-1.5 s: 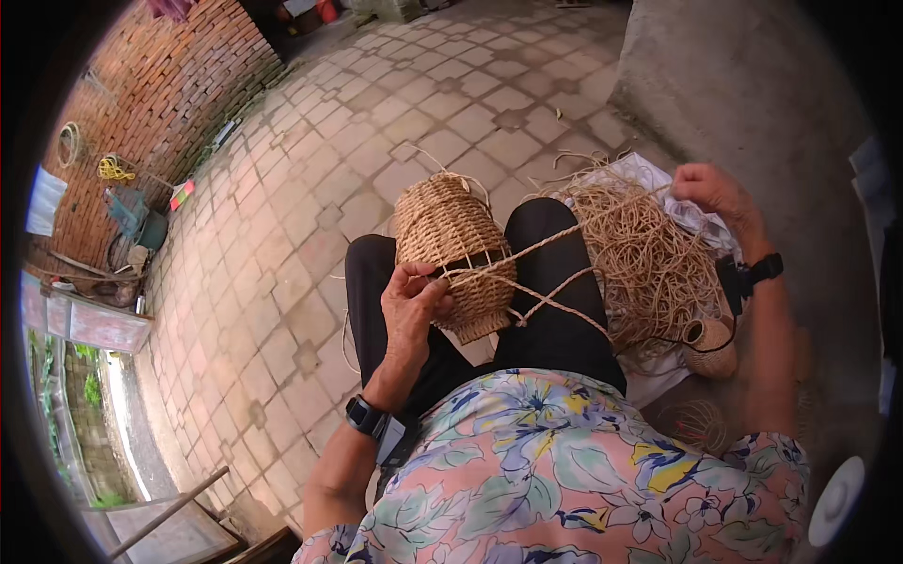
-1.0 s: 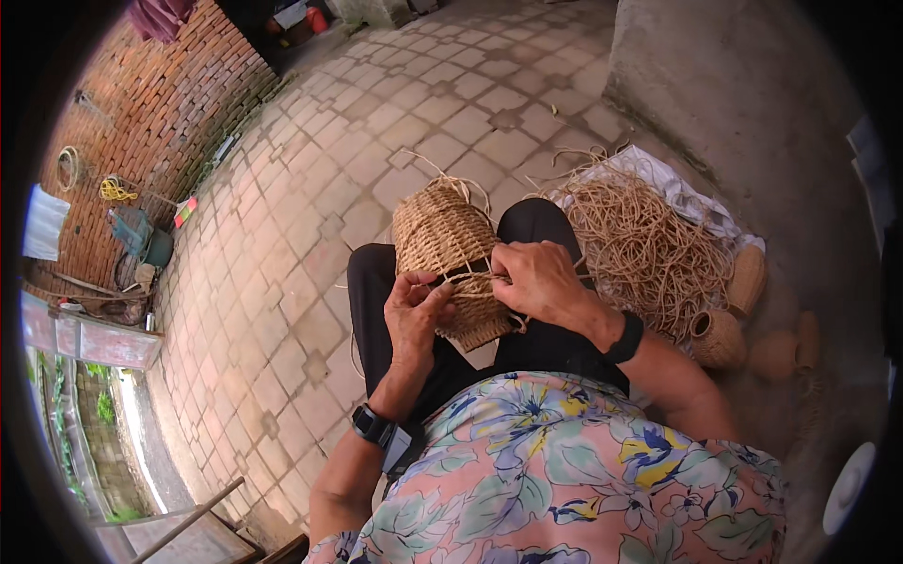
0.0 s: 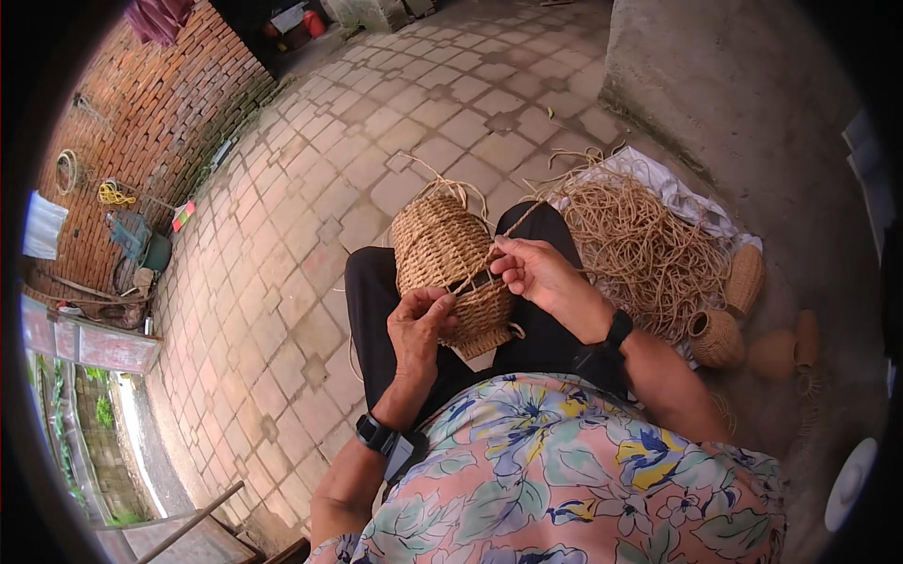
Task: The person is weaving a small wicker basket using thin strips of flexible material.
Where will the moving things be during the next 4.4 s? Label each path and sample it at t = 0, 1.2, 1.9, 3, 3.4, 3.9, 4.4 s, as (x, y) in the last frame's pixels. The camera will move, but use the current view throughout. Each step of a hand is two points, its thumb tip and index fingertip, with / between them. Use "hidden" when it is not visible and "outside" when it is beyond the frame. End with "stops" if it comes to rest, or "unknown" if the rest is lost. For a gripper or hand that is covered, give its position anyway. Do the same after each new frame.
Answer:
partly woven wicker basket: (450, 271) (427, 263) (444, 261) stops
twisted straw weaving strand: (511, 230) (490, 247) (532, 242) (559, 247) (520, 258) (554, 259) (616, 334)
left hand: (448, 295)/(445, 296) (458, 309)/(451, 295) (442, 300)/(441, 293) (460, 294)/(465, 263) (466, 290)/(460, 258) (472, 297)/(470, 272) (478, 305)/(482, 283)
right hand: (501, 242)/(496, 253) (478, 270)/(485, 268) (589, 205)/(588, 213) (653, 224)/(648, 221) (528, 243)/(528, 245) (596, 218)/(589, 220) (651, 262)/(632, 254)

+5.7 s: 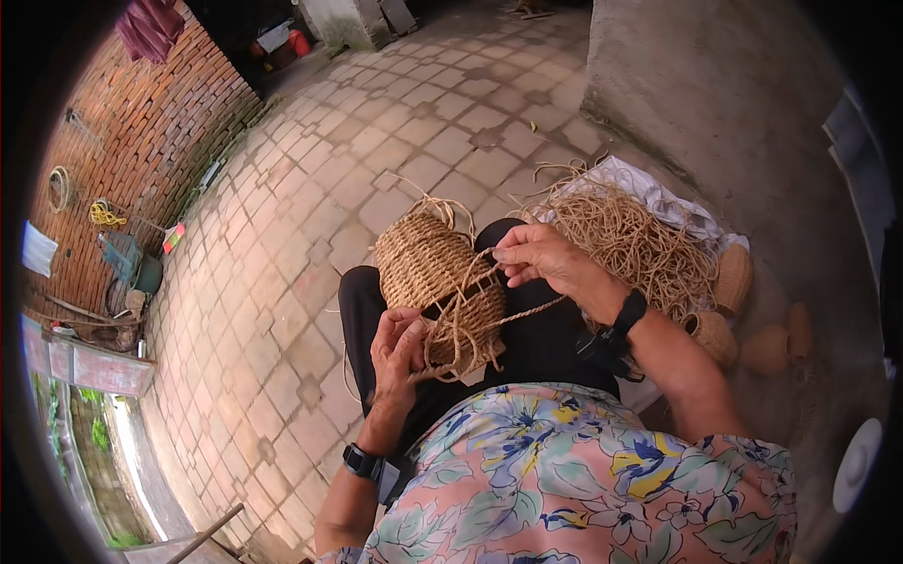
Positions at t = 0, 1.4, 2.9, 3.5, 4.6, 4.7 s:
partly woven wicker basket: (439, 286) (457, 285) (446, 281) stops
twisted straw weaving strand: (468, 279) (540, 280) (537, 243) (561, 301) (476, 242) (474, 288)
left hand: (418, 323)/(418, 314) (409, 313)/(413, 313) (432, 311)/(429, 305) (428, 313)/(433, 306) (439, 329)/(445, 318) (429, 329)/(440, 320)
right hand: (499, 249)/(499, 254) (635, 260)/(633, 267) (639, 155)/(633, 168) (567, 217)/(559, 218) (489, 283)/(492, 288) (500, 265)/(503, 270)

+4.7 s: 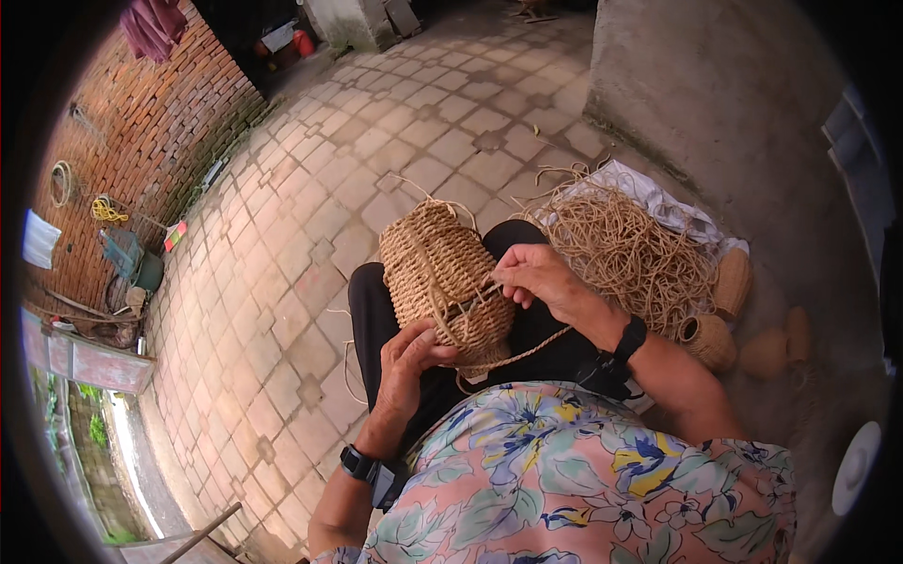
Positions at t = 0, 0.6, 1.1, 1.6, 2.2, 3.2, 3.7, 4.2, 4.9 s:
twisted straw weaving strand: (473, 293) (466, 308) (445, 322) (529, 277) (537, 260) (517, 255) (546, 283) (476, 273) (497, 250)
left hand: (428, 334)/(439, 325) (421, 338)/(431, 329) (405, 325)/(418, 326) (410, 328)/(415, 330) (467, 300)/(476, 277) (430, 313)/(427, 310) (428, 311)/(429, 304) (451, 326)/(449, 311) (414, 332)/(425, 327)
right hand: (499, 270)/(502, 275) (498, 286)/(505, 287) (494, 282)/(504, 289) (591, 251)/(594, 260) (613, 230)/(610, 236) (580, 197)/(574, 205) (564, 218)/(556, 219) (482, 281)/(489, 282) (520, 236)/(523, 240)

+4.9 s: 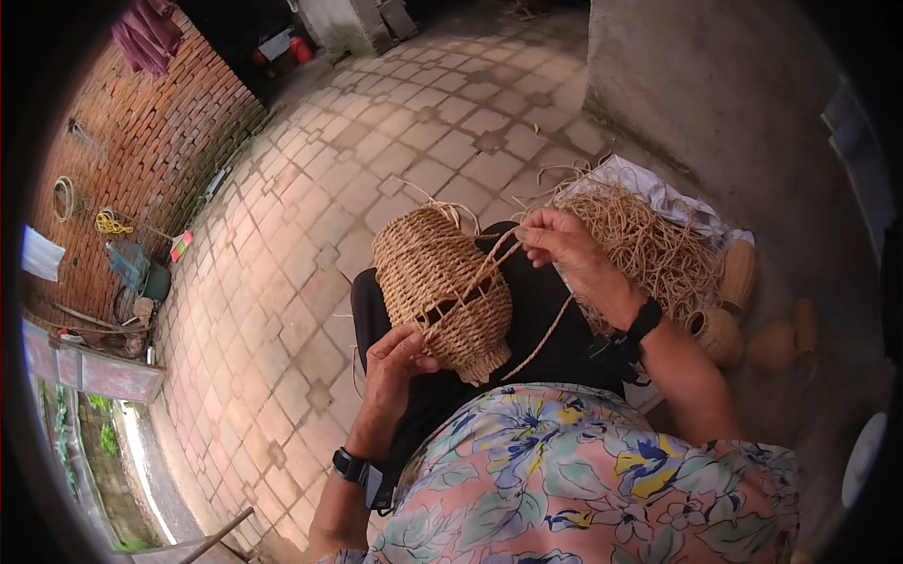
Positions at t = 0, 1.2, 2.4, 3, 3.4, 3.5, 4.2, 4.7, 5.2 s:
partly woven wicker basket: (440, 289) (428, 289) (449, 296) (452, 296) (453, 293) (453, 293) (444, 296) (434, 278) (426, 278)
twisted straw weaving strand: (497, 251) (505, 285) (513, 293) (508, 292) (501, 295) (494, 291) (500, 267) (530, 231) (485, 312)
left hand: (417, 335)/(427, 330) (445, 358)/(449, 345) (408, 327)/(415, 334) (423, 324)/(425, 313) (469, 315)/(477, 295) (457, 309)/(461, 292) (440, 303)/(442, 305) (442, 330)/(439, 319) (458, 334)/(449, 321)
right hand: (520, 237)/(522, 241) (498, 293)/(493, 298) (534, 290)/(544, 289) (527, 295)/(523, 276) (517, 296)/(520, 289) (510, 295)/(515, 289) (513, 248)/(502, 241) (532, 235)/(528, 233) (477, 293)/(482, 288)

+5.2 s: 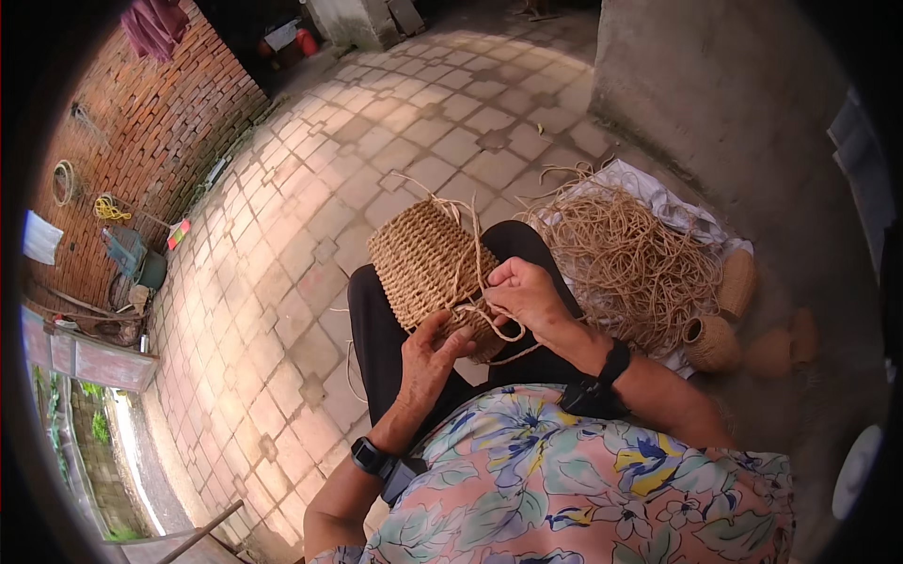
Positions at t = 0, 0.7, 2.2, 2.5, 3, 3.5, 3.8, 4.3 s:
partly woven wicker basket: (433, 274) (441, 278) (458, 299) (456, 298) (464, 299) (462, 297) (460, 288) (444, 283)
twisted straw weaving strand: (491, 310) (500, 282) (507, 286) (542, 278) (549, 278) (564, 261) (568, 255) (540, 224)
twisted straw weaving strand: (522, 352) (522, 352) (522, 352) (522, 352) (522, 352) (522, 352) (522, 352) (516, 259)
left hand: (463, 331)/(454, 318) (458, 338)/(454, 325) (411, 323)/(426, 329) (404, 320)/(417, 332) (416, 297)/(409, 290) (463, 291)/(470, 270) (445, 290)/(448, 274) (431, 308)/(432, 302)
right hand: (484, 291)/(489, 286) (520, 266)/(523, 268) (515, 279)/(522, 287) (554, 271)/(558, 284) (559, 269)/(560, 284) (556, 257)/(544, 267) (503, 288)/(503, 273) (621, 205)/(622, 203)

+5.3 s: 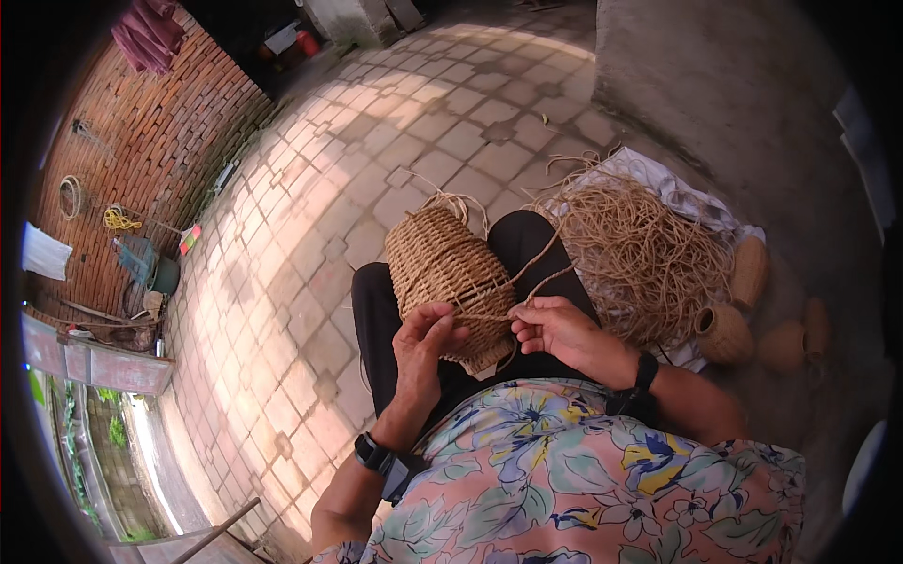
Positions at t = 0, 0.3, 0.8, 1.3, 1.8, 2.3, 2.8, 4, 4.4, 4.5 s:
twisted straw weaving strand: (533, 293) (510, 256) (509, 269) (523, 261) (506, 284) (551, 275) (532, 242) (512, 311) (544, 265) (549, 274)
left hand: (446, 316)/(448, 308) (450, 320)/(451, 311) (458, 319)/(462, 308) (477, 322)/(479, 312) (441, 312)/(445, 302) (449, 315)/(446, 308) (448, 316)/(449, 323) (448, 310)/(452, 316) (422, 315)/(429, 323) (421, 318)/(425, 324)
right hand: (519, 303)/(513, 312) (497, 276)/(501, 280) (490, 295)/(496, 297) (493, 295)/(496, 303) (507, 286)/(518, 291) (632, 252)/(630, 253) (527, 267)/(523, 267) (495, 278)/(503, 287) (603, 243)/(605, 250) (616, 253)/(617, 258)

